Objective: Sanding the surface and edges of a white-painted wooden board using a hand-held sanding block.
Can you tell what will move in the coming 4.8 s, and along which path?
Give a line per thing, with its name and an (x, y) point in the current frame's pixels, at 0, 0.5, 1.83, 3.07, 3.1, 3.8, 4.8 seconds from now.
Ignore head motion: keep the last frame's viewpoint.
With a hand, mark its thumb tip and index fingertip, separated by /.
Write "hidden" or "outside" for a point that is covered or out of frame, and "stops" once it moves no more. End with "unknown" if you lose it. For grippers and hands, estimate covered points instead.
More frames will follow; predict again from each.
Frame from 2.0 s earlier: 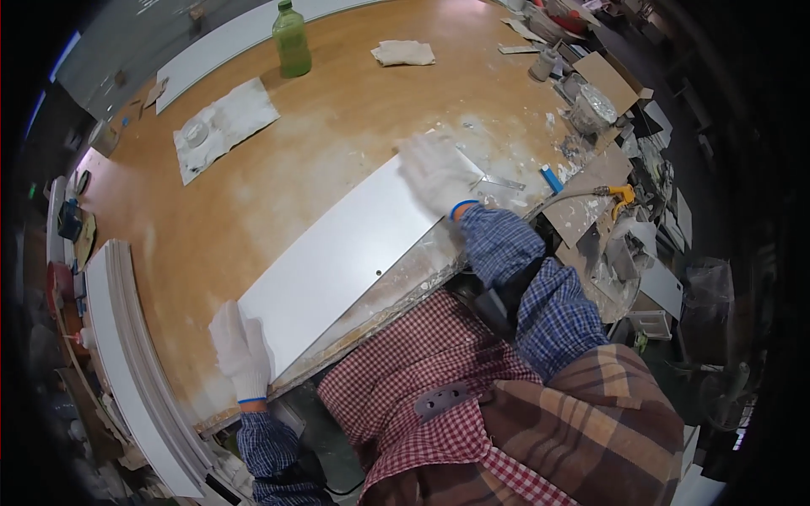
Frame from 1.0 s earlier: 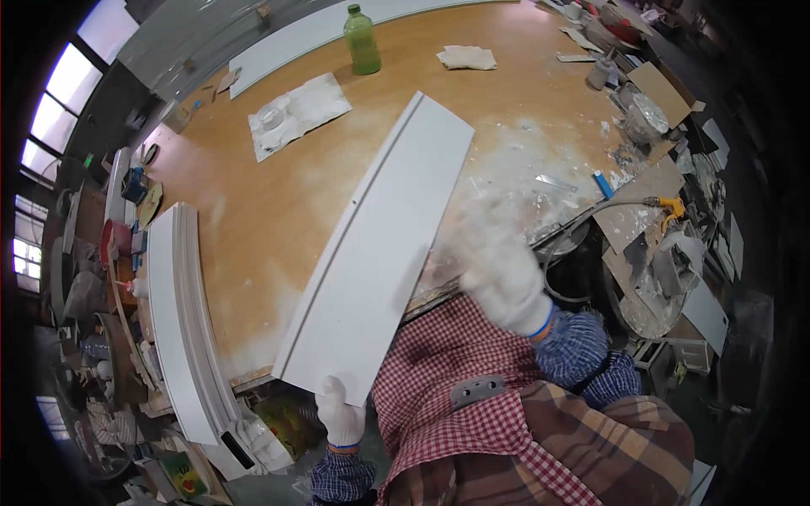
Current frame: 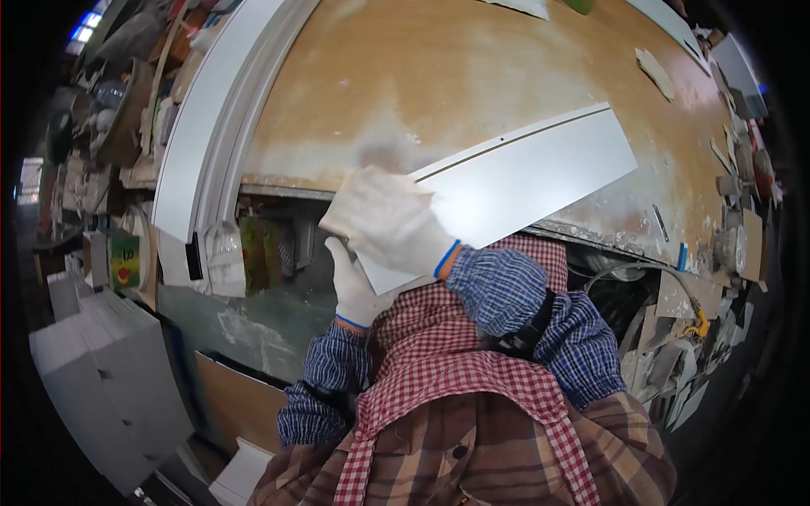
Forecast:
white grooved board: (506, 190) (471, 181) (463, 160) (479, 170) (480, 168) (477, 169) (475, 160)
beige sanding pad: (364, 205) (590, 195) (370, 203) (536, 175) (535, 176) (609, 148) (436, 127)
left hand: (333, 239)/(386, 225) (337, 224)/(386, 206) (298, 222)/(361, 181) (323, 195)/(340, 193) (322, 194)/(339, 192) (321, 195)/(348, 198) (347, 186)/(380, 199)
right hand: (365, 236)/(347, 208) (589, 199)/(588, 166) (366, 246)/(332, 222) (553, 169)/(558, 156) (540, 178)/(545, 159) (588, 139)/(596, 117) (416, 156)/(421, 132)

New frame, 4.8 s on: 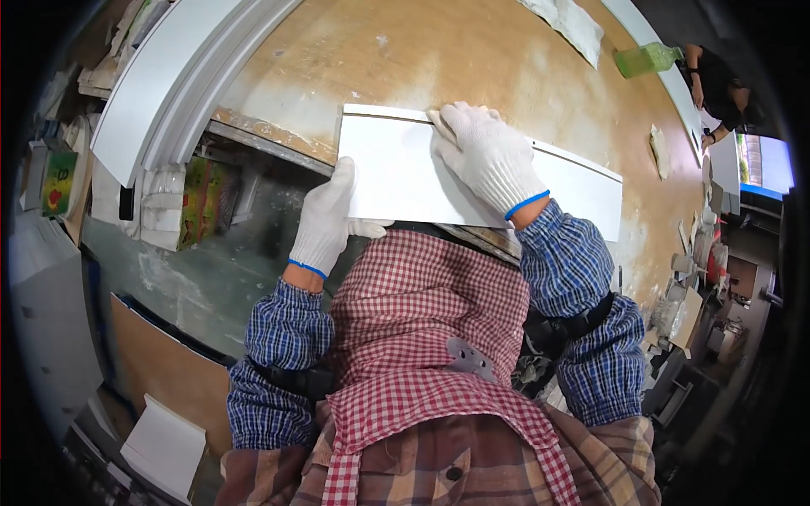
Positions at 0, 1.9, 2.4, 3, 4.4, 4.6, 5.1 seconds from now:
beige sanding pad: (463, 126) (588, 199) stops
thin metal scraper blade: (620, 278) (620, 278) (620, 278) (605, 287) (449, 152) (442, 158) (439, 160)
left hand: (346, 156)/(372, 179) (325, 166)/(335, 160) (327, 154)/(348, 162) (330, 157)/(355, 171) (345, 161)/(364, 181) stops
right hand: (436, 150)/(450, 126) (604, 299)/(608, 292) (596, 296)/(599, 291) (592, 295)/(596, 293) (461, 177)/(456, 156) (460, 178)/(453, 159) (455, 179)/(451, 159)

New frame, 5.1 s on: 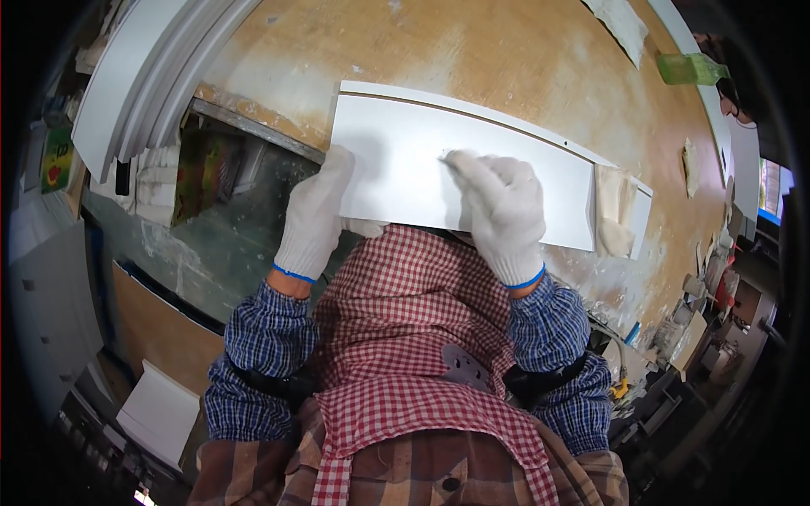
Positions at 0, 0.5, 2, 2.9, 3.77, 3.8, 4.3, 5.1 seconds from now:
white grooved board: (506, 166) (504, 164) (500, 179) (505, 172) (506, 173) (503, 171) (536, 193) (540, 187)
beige sanding pad: (615, 210) (615, 210) (615, 210) (566, 174) (557, 176) (545, 165) (427, 171) (428, 129)
thin metal scraper blade: (445, 159) (448, 152) (644, 275) (638, 317) stops
left hand: (339, 148)/(364, 171) (337, 149)/(362, 168) (307, 146)/(332, 150) (336, 140)/(361, 162) (348, 143)/(384, 177) (347, 143)/(385, 177) (359, 175)/(383, 169) (406, 203)/(417, 199)
right hand: (465, 173)/(463, 151) (469, 176)/(460, 156) (628, 279)/(633, 268) (515, 178)/(535, 146) (495, 187)/(519, 144) (484, 181)/(508, 136) (399, 198)/(398, 167) (425, 165)/(413, 141)

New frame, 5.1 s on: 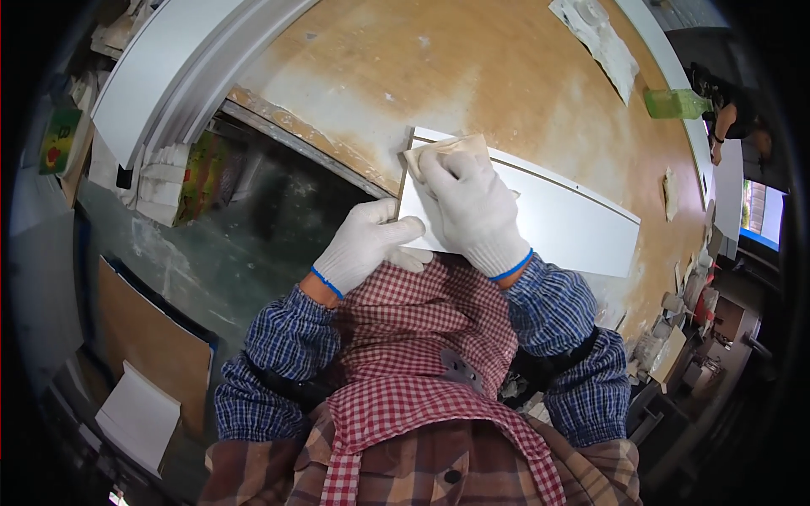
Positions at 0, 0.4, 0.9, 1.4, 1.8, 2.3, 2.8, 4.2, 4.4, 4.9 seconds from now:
beige sanding pad: (449, 159) (449, 155) (420, 190) (488, 186) (478, 162) (476, 174) (465, 203) (456, 209) (480, 224) (448, 189)
left hand: (416, 222)/(424, 219) (414, 219)/(422, 218) (345, 159)/(415, 186) (416, 211)/(418, 215) (422, 214)/(424, 221) (422, 217)/(426, 223) (424, 216)/(427, 225) (423, 216)/(426, 227) (421, 217)/(426, 224) (367, 165)/(423, 197)
right hand: (436, 188)/(429, 167) (439, 183)/(431, 164) (410, 229)/(392, 204) (470, 208)/(460, 183) (461, 192)/(447, 171) (466, 199)/(448, 177) (466, 179)/(456, 159) (460, 193)/(453, 170) (474, 206)/(469, 182) (444, 175)/(460, 150)

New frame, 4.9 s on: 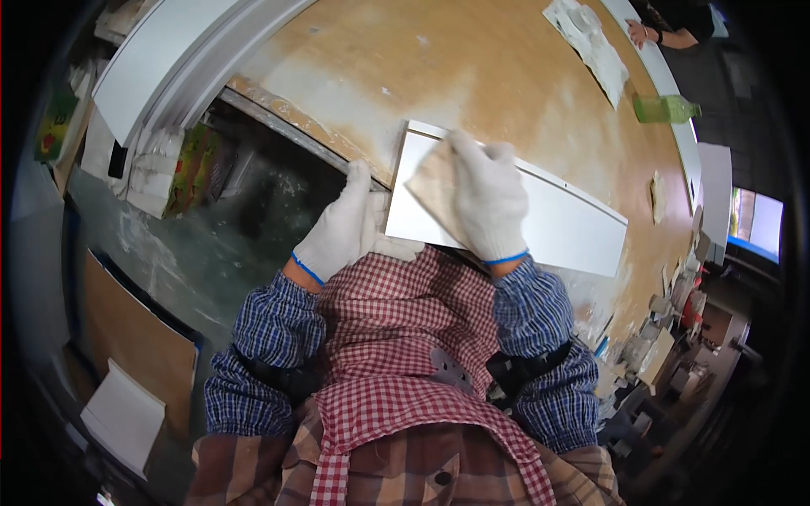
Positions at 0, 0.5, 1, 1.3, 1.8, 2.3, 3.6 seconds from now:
white grooved board: (529, 213) (517, 211) (501, 223) (481, 212) (471, 200) (480, 191) outside
beige sanding pad: (440, 187) (490, 263) (414, 206) (551, 216) (538, 227) (580, 245) (605, 298)
left hand: (362, 159)/(416, 195) (351, 162)/(412, 201) (351, 227)/(355, 228) (327, 221)/(331, 222) (335, 192)/(340, 199) (339, 167)/(340, 185) (112, 201)/(149, 156)
right hand: (438, 171)/(454, 148) (496, 256)/(498, 239) (415, 184)/(434, 167) (562, 203)/(564, 202) (541, 216)/(545, 217) (587, 241)/(590, 239) (610, 296)/(622, 285)

